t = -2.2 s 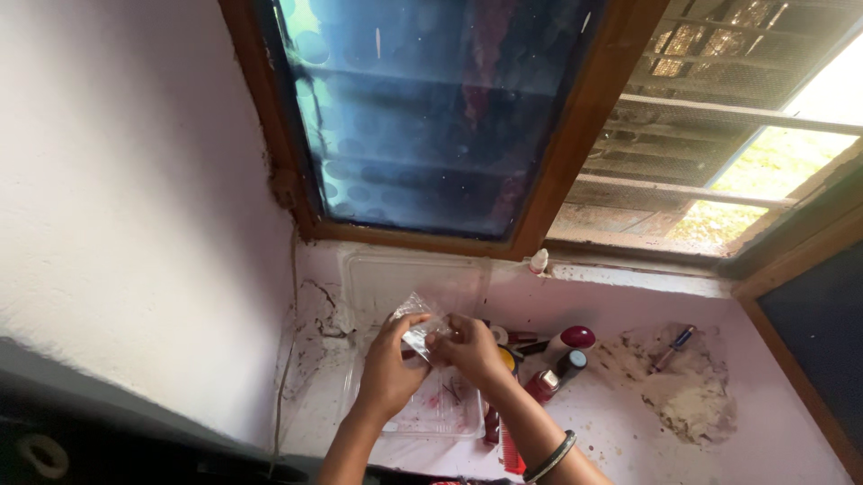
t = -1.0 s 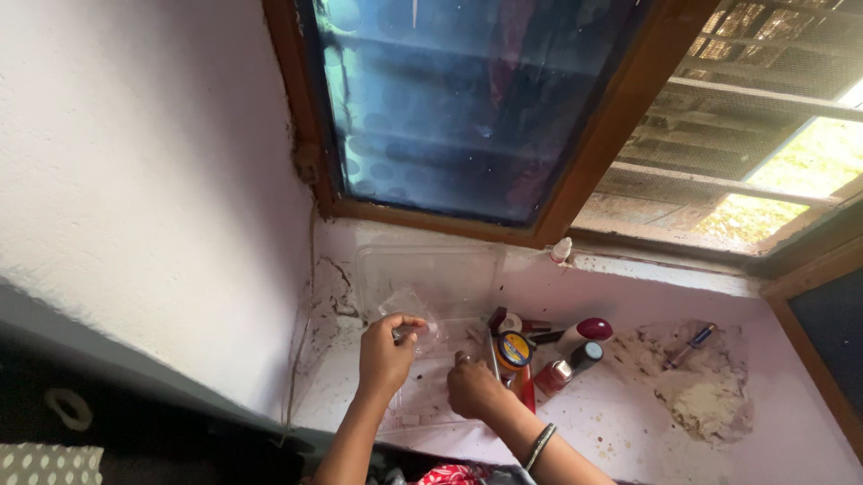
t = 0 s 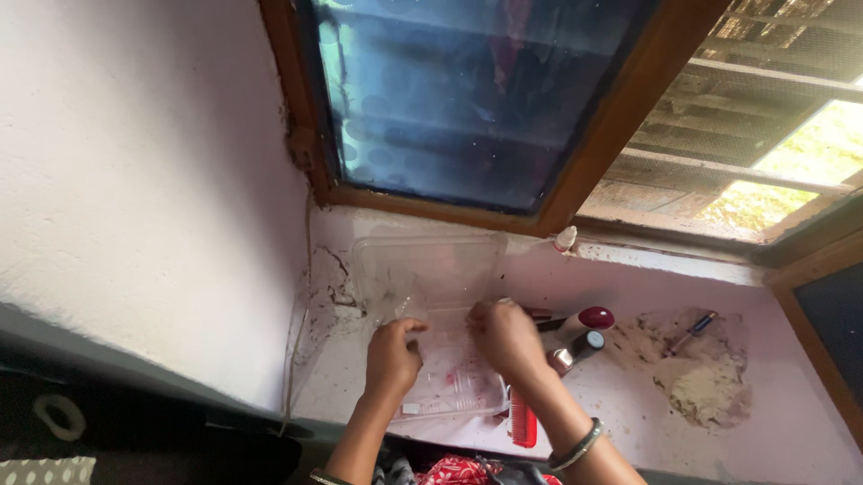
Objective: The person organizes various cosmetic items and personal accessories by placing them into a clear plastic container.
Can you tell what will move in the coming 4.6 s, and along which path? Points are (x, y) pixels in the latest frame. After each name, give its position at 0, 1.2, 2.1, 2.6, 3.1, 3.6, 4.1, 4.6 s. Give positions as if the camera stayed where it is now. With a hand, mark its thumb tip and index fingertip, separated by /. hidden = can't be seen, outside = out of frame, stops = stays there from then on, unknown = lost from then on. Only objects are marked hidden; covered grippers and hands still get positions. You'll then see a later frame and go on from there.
small clear plastic packet: (405, 313) (387, 319) (449, 316) (460, 313) hidden hidden hidden hidden
tiny white piece: (410, 408) hidden hidden (414, 373) (438, 318) (519, 301) hidden hidden
left hand: (411, 343)/(423, 327) (399, 343)/(405, 327) (412, 353)/(414, 337) (409, 373)/(411, 353) (441, 321)/(441, 325) (432, 316)/(429, 315) (388, 318)/(374, 305) (376, 331)/(364, 324)
right hand: (474, 325)/(474, 319) (467, 333)/(457, 325) (466, 322)/(474, 315) (477, 323)/(479, 317) (461, 329)/(443, 312) (516, 306)/(518, 293) (530, 315)/(537, 287) (464, 335)/(458, 318)

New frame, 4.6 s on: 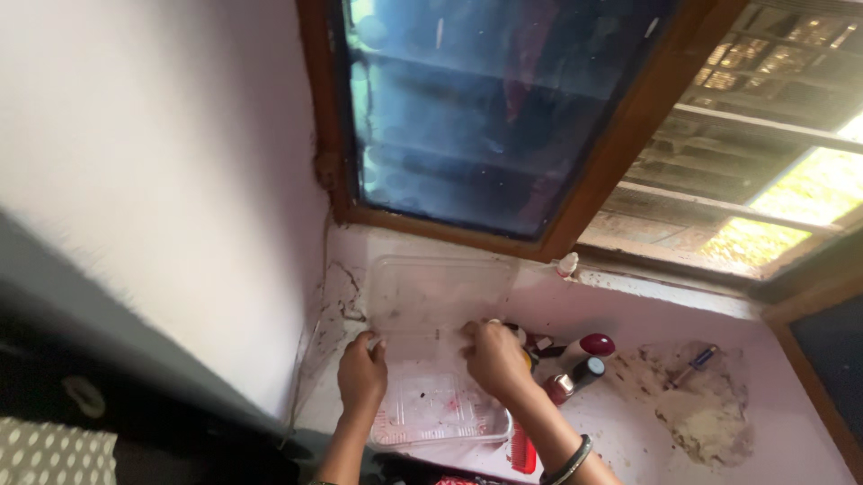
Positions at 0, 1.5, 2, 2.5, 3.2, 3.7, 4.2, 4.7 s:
clear plastic container with hinged lid: (434, 356) outside outside outside outside outside outside outside
left hand: (385, 343)/(374, 336) outside outside outside outside outside outside outside
right hand: (471, 348)/(466, 332) outside outside outside outside outside outside outside

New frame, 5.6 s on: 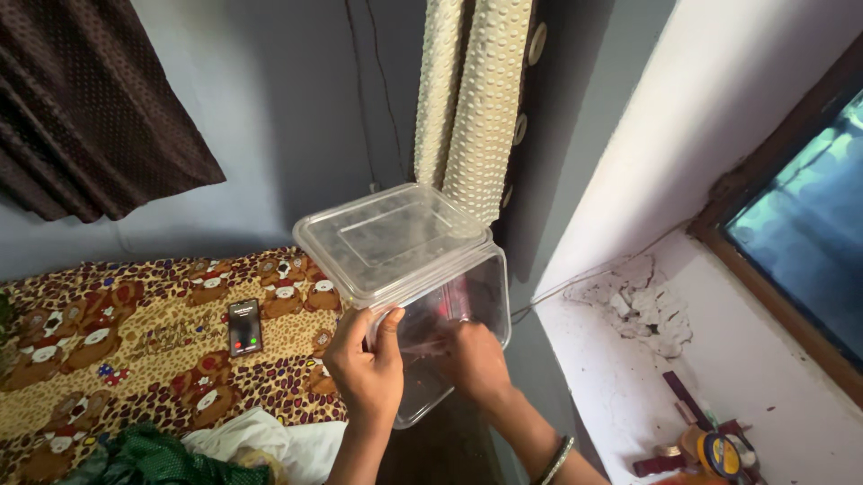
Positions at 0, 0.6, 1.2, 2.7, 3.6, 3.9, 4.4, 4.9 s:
clear plastic container with hinged lid: (409, 290) (414, 292) (421, 258) (424, 310) (424, 271) (427, 271) (431, 271) (434, 275)
left hand: (397, 308)/(387, 305) (402, 309)/(390, 307) (426, 317)/(416, 312) (389, 313)/(399, 327) (397, 295)/(400, 299) (397, 297)/(398, 311) (403, 298)/(403, 316) (405, 300)/(405, 315)
right hand: (439, 355)/(435, 337) (461, 319)/(448, 310) (447, 307)/(440, 302) (479, 302)/(481, 299) (411, 353)/(404, 342) (458, 356)/(449, 348) (434, 373)/(428, 361) (429, 354)/(418, 344)

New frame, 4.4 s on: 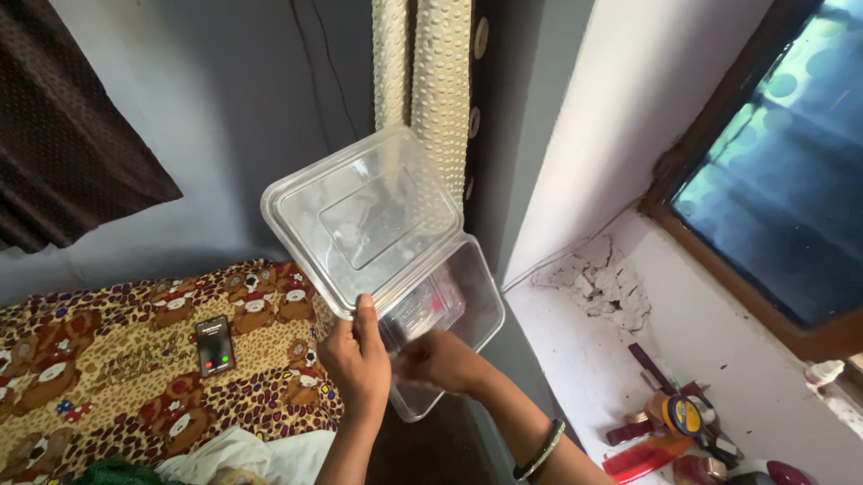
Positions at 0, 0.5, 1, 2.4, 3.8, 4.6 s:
clear plastic container with hinged lid: (394, 269) (398, 273) (389, 291) (227, 273) (237, 294) (208, 292)
left hand: (367, 299)/(369, 317) (369, 301)/(372, 316) (355, 304)/(360, 314) (189, 303)/(211, 303) (226, 313)/(212, 310) (185, 310)/(192, 306)
right hand: (407, 371)/(400, 359) (400, 352)/(389, 344) (415, 325)/(422, 292) (204, 312)/(202, 308) (213, 326)/(205, 318) (188, 325)/(180, 318)

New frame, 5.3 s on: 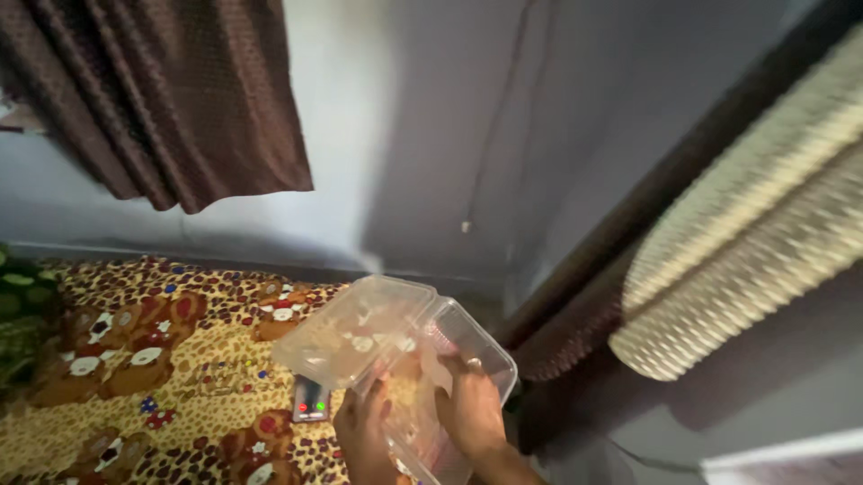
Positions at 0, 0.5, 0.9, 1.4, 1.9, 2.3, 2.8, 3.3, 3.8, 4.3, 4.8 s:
clear plastic container with hinged lid: (402, 364) (547, 444) outside outside outside outside outside outside outside outside outside
left hand: (381, 383)/(376, 369) (520, 457)/(507, 431) outside outside outside outside outside outside outside outside outside
right hand: (437, 393)/(439, 359) (569, 477)/(570, 429) outside outside outside outside outside outside outside outside outside

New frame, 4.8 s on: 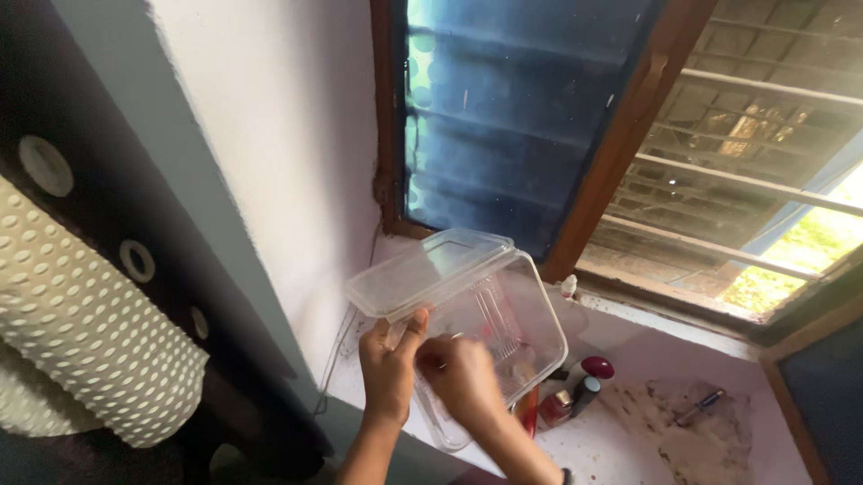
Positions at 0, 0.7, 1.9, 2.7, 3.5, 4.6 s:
clear plastic container with hinged lid: (461, 323) (443, 326) (428, 302) (441, 320) (432, 295) (432, 303)
left hand: (421, 310)/(426, 304) (427, 321)/(426, 315) (414, 309)/(408, 307) (407, 318)/(411, 314) (401, 316)/(401, 305) (394, 319)/(393, 307)
right hand: (426, 355)/(421, 348) (440, 336)/(438, 330) (421, 356)/(424, 351) (437, 336)/(433, 326) (421, 365)/(426, 362) (412, 373)/(421, 366)

